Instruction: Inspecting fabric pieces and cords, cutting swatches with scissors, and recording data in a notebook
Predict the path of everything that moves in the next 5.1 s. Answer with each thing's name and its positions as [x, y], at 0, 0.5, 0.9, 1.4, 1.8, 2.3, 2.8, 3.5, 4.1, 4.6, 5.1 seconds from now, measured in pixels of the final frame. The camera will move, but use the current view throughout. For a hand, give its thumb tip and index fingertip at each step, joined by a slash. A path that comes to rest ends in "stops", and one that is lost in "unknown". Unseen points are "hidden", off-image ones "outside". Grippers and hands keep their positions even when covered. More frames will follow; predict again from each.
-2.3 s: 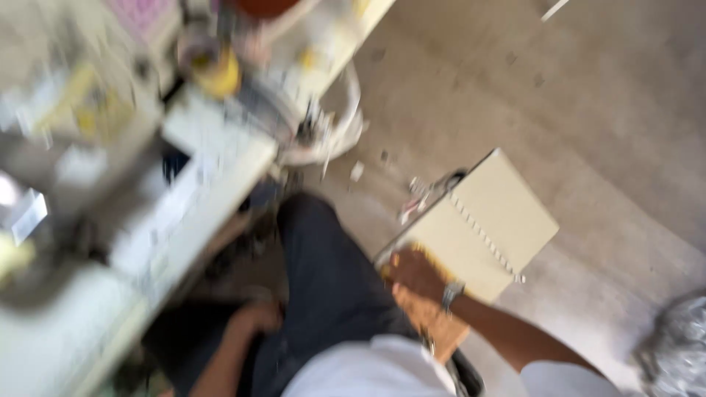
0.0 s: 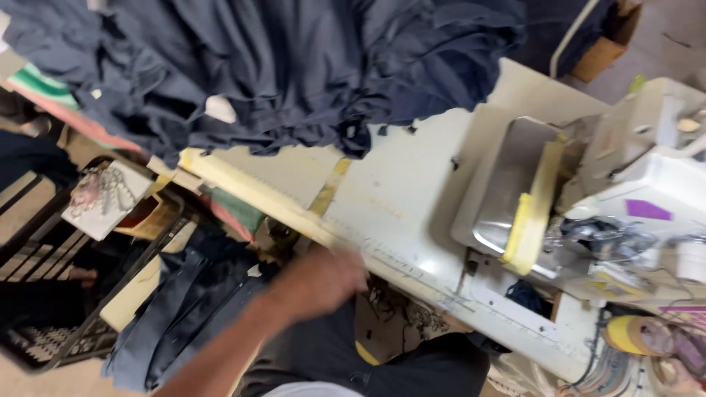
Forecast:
stack of navy fabric strips: [226, 331] [226, 331] [226, 331] [226, 331] [226, 331] [231, 325] [239, 346] [436, 395] [506, 394] outside outside

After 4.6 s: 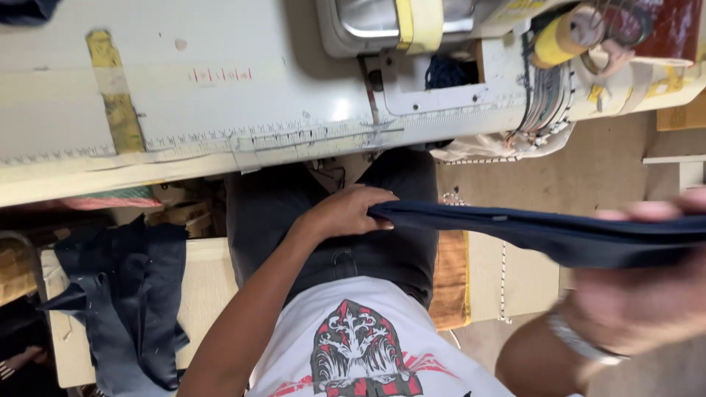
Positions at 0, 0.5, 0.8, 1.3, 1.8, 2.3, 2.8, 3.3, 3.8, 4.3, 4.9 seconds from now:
stack of navy fabric strips: [541, 232] [450, 209] [359, 196] [377, 237] [415, 204] [414, 228] [400, 227] [402, 230] [396, 229] [388, 223] [385, 221]
left hand: [391, 227]/[399, 214] [336, 219]/[331, 213] [320, 232]/[294, 183] [386, 292]/[323, 144] [395, 231]/[387, 163] [387, 235]/[389, 180] [375, 229]/[380, 180] [390, 272]/[396, 235] [368, 238]/[380, 222] [370, 235]/[376, 231] [373, 247]/[374, 232]
right hand: [699, 225]/[659, 215] [584, 195]/[582, 182] [441, 204]/[448, 206] [417, 245]/[389, 196] [411, 212]/[414, 201] [406, 223]/[410, 216] [395, 227]/[401, 218] [401, 231]/[400, 220] [392, 234]/[397, 224] [386, 228]/[390, 220] [386, 227]/[389, 224]

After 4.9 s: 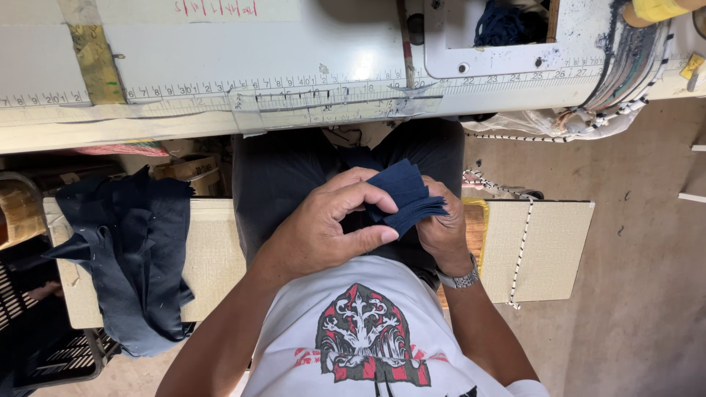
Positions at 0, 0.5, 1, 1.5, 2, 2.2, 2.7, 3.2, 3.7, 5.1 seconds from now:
stack of navy fabric strips: [406, 196] [399, 206] [399, 199] [400, 199] [397, 190] [399, 190] [394, 195] [393, 187] [393, 184] [399, 165]
left hand: [390, 228]/[393, 210] [368, 201]/[373, 196] [382, 218]/[389, 209] [392, 228]/[394, 206] [393, 221]/[391, 204] [395, 223]/[390, 207] [383, 213]/[389, 211] [394, 219]/[385, 193] [386, 207]/[383, 194] [384, 198]/[382, 171]
right hand: [405, 202]/[409, 199] [399, 210]/[402, 204] [404, 205]/[406, 200] [408, 207]/[423, 184] [402, 196]/[412, 180] [400, 198]/[410, 183] [393, 204]/[408, 186] [399, 191]/[400, 180] [395, 191]/[398, 181] [418, 182]/[423, 171]

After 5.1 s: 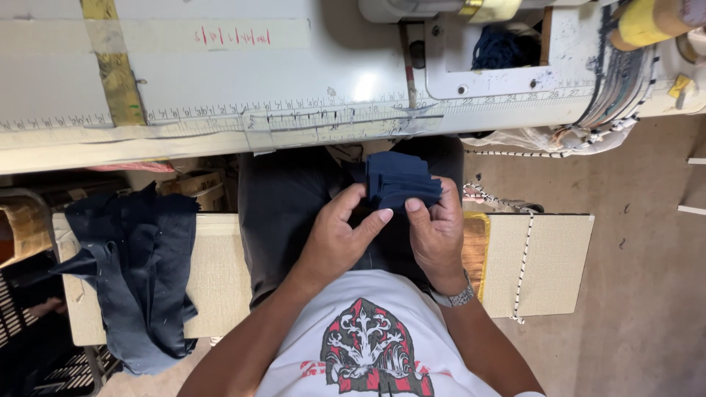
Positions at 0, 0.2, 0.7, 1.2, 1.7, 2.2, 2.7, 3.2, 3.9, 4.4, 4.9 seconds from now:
stack of navy fabric strips: [400, 181] [417, 184] [428, 198] [430, 209] [356, 198] [302, 134] [301, 111] [338, 130] [340, 136] [350, 140] [362, 140]
black-handled scissors: [688, 46] [688, 46] [688, 46] [688, 46] outside [623, 150] [395, 255] [394, 202] [394, 191] [399, 192] [404, 185]
left hand: [386, 213]/[384, 186] [398, 210]/[398, 199] [413, 203]/[420, 191] [421, 217]/[421, 202] [357, 165]/[368, 160] [291, 107]/[313, 90] [283, 74]/[302, 49] [346, 103]/[347, 95] [359, 108]/[358, 95] [371, 113]/[372, 106] [382, 113]/[382, 107]
right hand: [419, 197]/[424, 186] [429, 200]/[435, 189] [454, 197]/[444, 180] [466, 194]/[488, 173] outside [637, 177]/[610, 154] [461, 330]/[378, 264] [433, 287]/[374, 203] [410, 259]/[384, 193] [396, 252]/[389, 199] [397, 240]/[395, 192]

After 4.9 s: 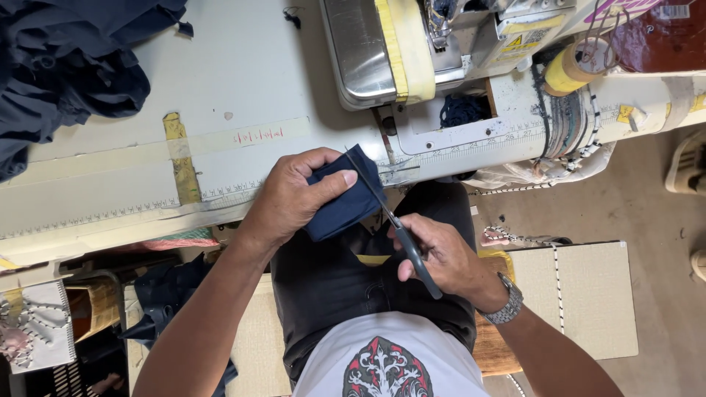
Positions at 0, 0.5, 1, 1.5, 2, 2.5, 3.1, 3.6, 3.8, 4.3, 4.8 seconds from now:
stack of navy fabric strips: [345, 195] [348, 195] [350, 197] [348, 195] [346, 193] [348, 188] [392, 234] [374, 230] [372, 231] [388, 237] [352, 186]
black-handled scissors: [399, 229] [401, 227] [397, 227] [391, 218] [388, 212] [387, 204] [393, 196] [387, 241] [382, 250] [396, 263] [425, 273]
left hand: [356, 175]/[357, 171] [358, 173]/[360, 171] [358, 178]/[360, 179] [362, 175]/[364, 174] [360, 176]/[361, 178] [342, 155]/[346, 152] [404, 220]/[405, 202] [379, 210]/[386, 198] [379, 211]/[387, 202] [387, 211]/[388, 198] [359, 157]/[365, 155]
right hand: [391, 274]/[391, 236] [400, 268]/[394, 236] [396, 267]/[391, 234] [398, 258]/[388, 217] [402, 251]/[388, 218] [408, 269]/[399, 205] [413, 238]/[420, 207] [460, 233]/[438, 224] [417, 266]/[392, 248] [391, 298]/[370, 277] [450, 327]/[397, 274]

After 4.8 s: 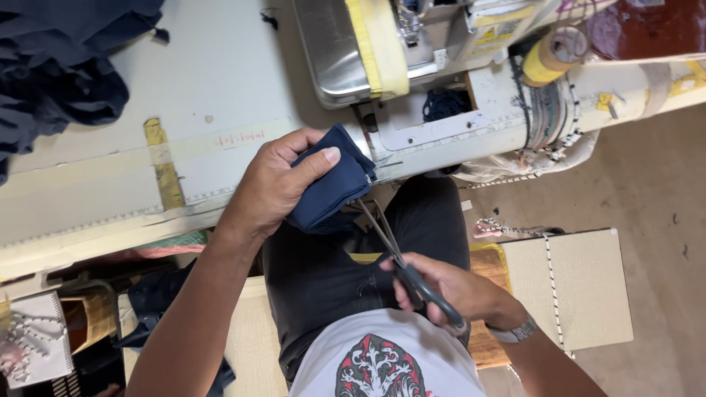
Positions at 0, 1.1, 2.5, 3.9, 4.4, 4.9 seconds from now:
stack of navy fabric strips: [331, 182] [428, 163] [429, 158] [424, 230] [400, 25] [167, 164]
black-handled scissors: [402, 265] [480, 171] [477, 160] [654, 59] stops
left hand: [337, 153]/[343, 151] [455, 129]/[458, 130] [454, 132]/[461, 127] [401, 249]/[430, 214] unknown
right hand: [433, 318]/[384, 269] [464, 220]/[455, 169] [463, 201]/[459, 170] [412, 234]/[408, 203] [338, 205]/[340, 201] [423, 162]/[417, 130]

